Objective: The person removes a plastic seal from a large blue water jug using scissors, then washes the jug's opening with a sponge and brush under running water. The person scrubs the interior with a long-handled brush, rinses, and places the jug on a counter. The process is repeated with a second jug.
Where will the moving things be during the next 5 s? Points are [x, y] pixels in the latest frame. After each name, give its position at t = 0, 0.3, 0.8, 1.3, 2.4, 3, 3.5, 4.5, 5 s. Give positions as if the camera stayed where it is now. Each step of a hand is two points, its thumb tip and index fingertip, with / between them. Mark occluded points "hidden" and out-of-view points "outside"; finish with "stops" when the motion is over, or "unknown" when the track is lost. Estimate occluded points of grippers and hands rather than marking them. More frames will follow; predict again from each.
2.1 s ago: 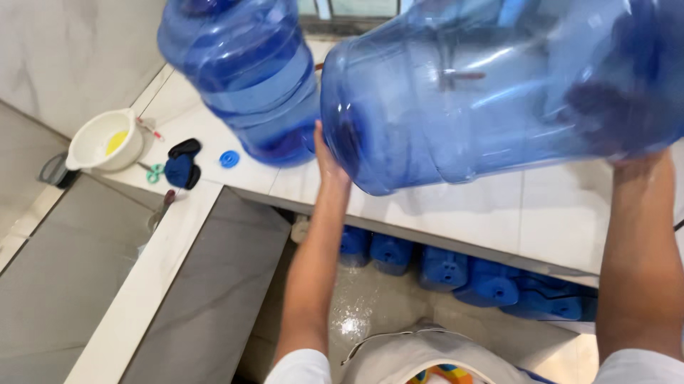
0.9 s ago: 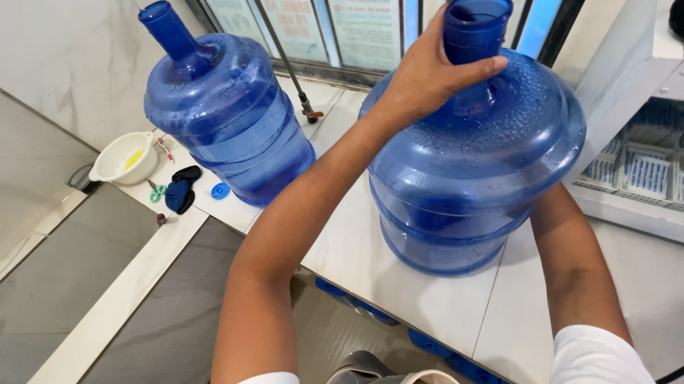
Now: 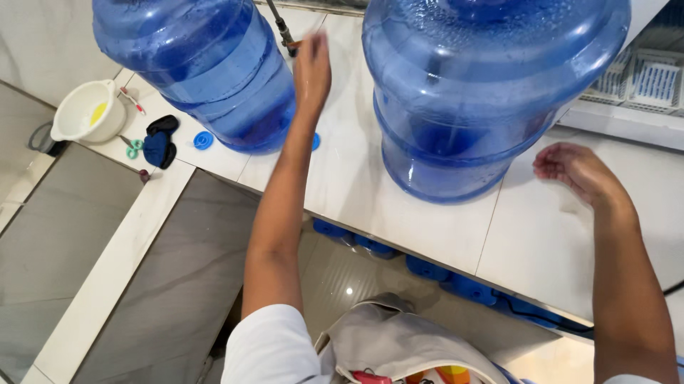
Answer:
large blue water jug: [470, 91] [470, 91] [470, 91] [470, 91] [441, 99] [434, 98] [401, 133] [304, 170] [42, 211]
left hand: [323, 37]/[321, 37] [336, 151]/[327, 129] [322, 153]/[330, 135] [359, 111]/[361, 97] [421, 76]/[432, 65] [375, 69]/[397, 65] [340, 98]/[374, 98] [272, 23]/[262, 18] unknown
right hand: [552, 149]/[538, 157] [478, 216]/[475, 224] [473, 223]/[466, 225] [513, 194]/[508, 190] [505, 203]/[504, 200] [525, 160]/[551, 125] [499, 149]/[526, 120] [364, 193]/[422, 154] [143, 211]/[152, 178]

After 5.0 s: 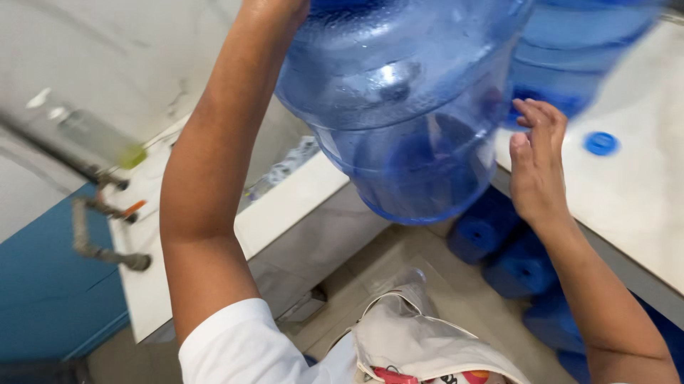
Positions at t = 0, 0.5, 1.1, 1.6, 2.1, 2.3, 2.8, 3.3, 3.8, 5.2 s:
large blue water jug: [438, 102] [231, 69] [285, 120] [324, 122] [318, 118] [318, 118] [312, 114] [312, 119] [314, 102] [337, 109]
long-handled bottle brush: [358, 111] [358, 111] [380, 115] [421, 73] [414, 79] [395, 64] [387, 74] [357, 56] [442, 145] [474, 199]
right hand: [518, 138]/[517, 109] [373, 81]/[375, 75] [337, 107]/[340, 108] [451, 103]/[454, 92] [443, 84]/[440, 76] [423, 75]/[419, 66] [395, 69]/[383, 61] [345, 66]/[346, 63] [457, 154]/[470, 173] [530, 229]/[541, 252]

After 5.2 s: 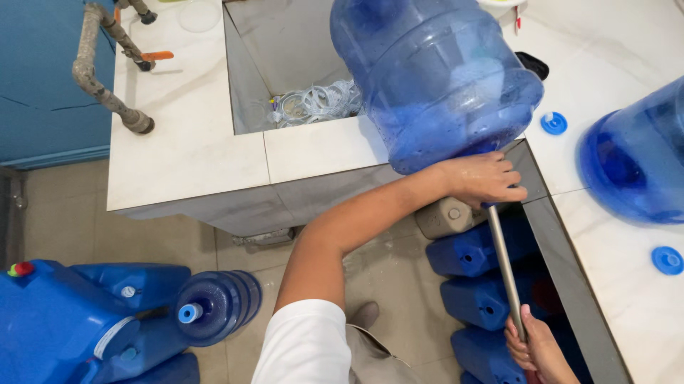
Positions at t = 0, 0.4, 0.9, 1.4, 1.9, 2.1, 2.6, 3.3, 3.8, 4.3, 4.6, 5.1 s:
large blue water jug: [438, 77] [434, 67] [438, 64] [451, 70] [451, 70] [443, 73] [441, 71] [440, 71] [453, 70] [462, 73] [454, 75] [453, 96]
long-handled bottle brush: [499, 240] [498, 230] [507, 220] [513, 224] [512, 224] [537, 223] [529, 228] [516, 232] [520, 227] [525, 230] [543, 232] [547, 235]
left hand: [480, 204]/[516, 192] [479, 202]/[517, 189] [503, 183]/[530, 176] [511, 190]/[536, 186] [509, 195]/[540, 188] [495, 204]/[534, 193] [488, 209]/[528, 201] [514, 191]/[543, 189] [523, 187]/[546, 184] [511, 198]/[545, 193] [494, 213]/[535, 208] [526, 213]/[539, 212]
right hand: [539, 301]/[533, 324] [526, 292]/[517, 321] [535, 290]/[525, 320] [543, 293]/[535, 325] [547, 287]/[536, 317] [564, 275]/[567, 298] [549, 275]/[542, 308] [553, 298]/[541, 329] [558, 297]/[548, 326] [554, 298]/[545, 330] [574, 285]/[581, 300] [576, 283]/[578, 263]

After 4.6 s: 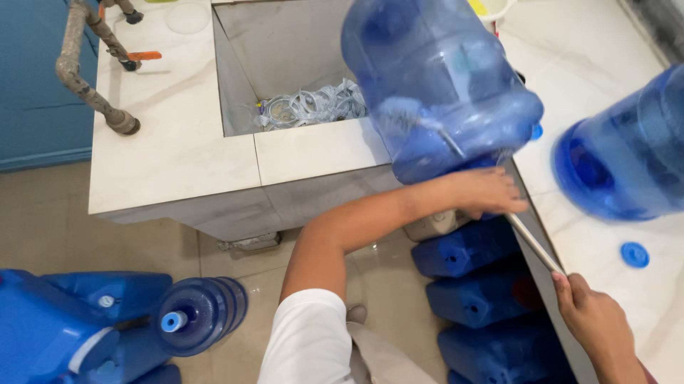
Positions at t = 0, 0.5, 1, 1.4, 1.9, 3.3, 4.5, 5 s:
large blue water jug: [440, 83] [439, 102] [453, 96] [450, 93] [457, 89] [450, 81] [444, 89] [448, 100]
long-handled bottle brush: [524, 233] [528, 235] [559, 229] [538, 234] [540, 234] [537, 241] [550, 230] [561, 242]
left hand: [478, 214]/[516, 209] [508, 214]/[520, 213] [515, 200]/[539, 195] [504, 206]/[530, 201] [494, 207]/[530, 200] [503, 189]/[532, 178] [500, 204]/[540, 199] [523, 206]/[563, 195]
right hand: [552, 282]/[559, 296] [554, 279]/[556, 261] [584, 288]/[583, 267] [561, 286]/[563, 268] [556, 291]/[561, 276] [568, 306]/[570, 288] [573, 293]/[578, 274] [588, 300]/[598, 296]

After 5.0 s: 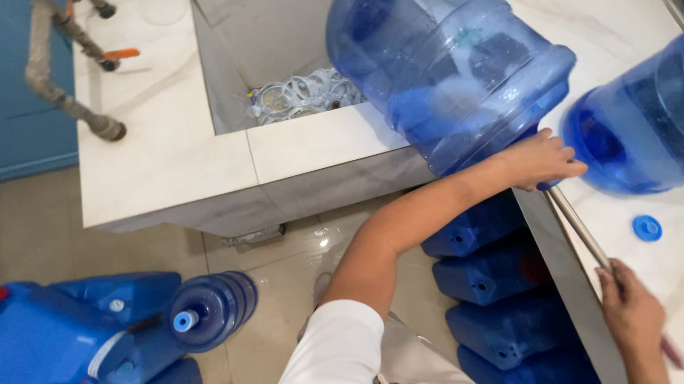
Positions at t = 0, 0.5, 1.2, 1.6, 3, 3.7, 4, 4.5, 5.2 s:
large blue water jug: [449, 77] [485, 82] [509, 92] [474, 95] [469, 82] [462, 74] [472, 66] [480, 61] outside
long-handled bottle brush: [572, 219] [579, 230] [598, 230] [549, 257] [548, 289] [536, 312] [539, 286] [534, 269] [442, 35]
left hand: [532, 184]/[574, 172] [553, 197]/[569, 194] [572, 195]/[575, 193] [542, 216]/[581, 207] [527, 200]/[567, 196] [501, 202]/[538, 197] [503, 206]/[541, 204] [583, 167]/[626, 141] outside
right hand: [601, 276]/[611, 271] [613, 286]/[615, 263] [639, 280]/[640, 272] [571, 278]/[556, 305] [548, 220]/[538, 239] [527, 222]/[517, 232] [532, 235]/[527, 243] [566, 240]/[553, 247] [376, 60]/[377, 58]

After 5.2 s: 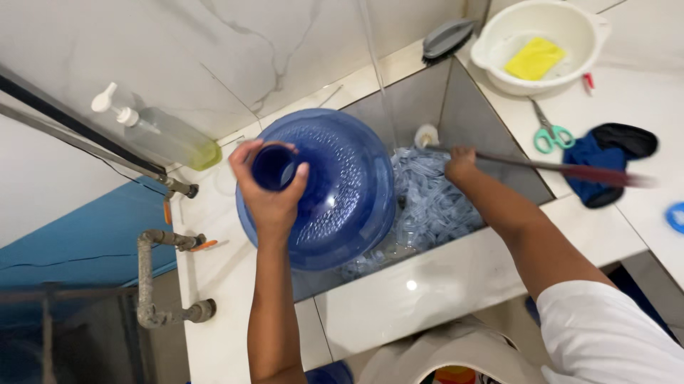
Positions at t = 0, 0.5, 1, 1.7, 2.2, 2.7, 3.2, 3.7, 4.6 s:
large blue water jug: [317, 189] [378, 155] [463, 156] [443, 177] [418, 187] [400, 171] [423, 162] [417, 170] [398, 134]
long-handled bottle brush: [524, 163] [510, 183] stops
orange valve lever: [204, 245] [204, 245] [204, 245] [204, 245] [205, 248] [164, 255] [158, 257] [158, 257] [203, 258]
left hand: [308, 163]/[260, 138] [219, 166]/[222, 157] [397, 169]/[414, 170] [369, 188]/[384, 198] [194, 239]/[209, 238] [171, 240]/[170, 236] [183, 237]/[143, 244] [181, 236]/[140, 241] [240, 131]/[283, 109]
right hand: [441, 163]/[442, 155] [452, 121]/[440, 124] [505, 109]/[525, 108] [472, 146]/[499, 141] [423, 158]/[438, 128] [394, 137]/[402, 105] [442, 123]/[462, 99] [430, 131]/[453, 104] [488, 66]/[464, 68]

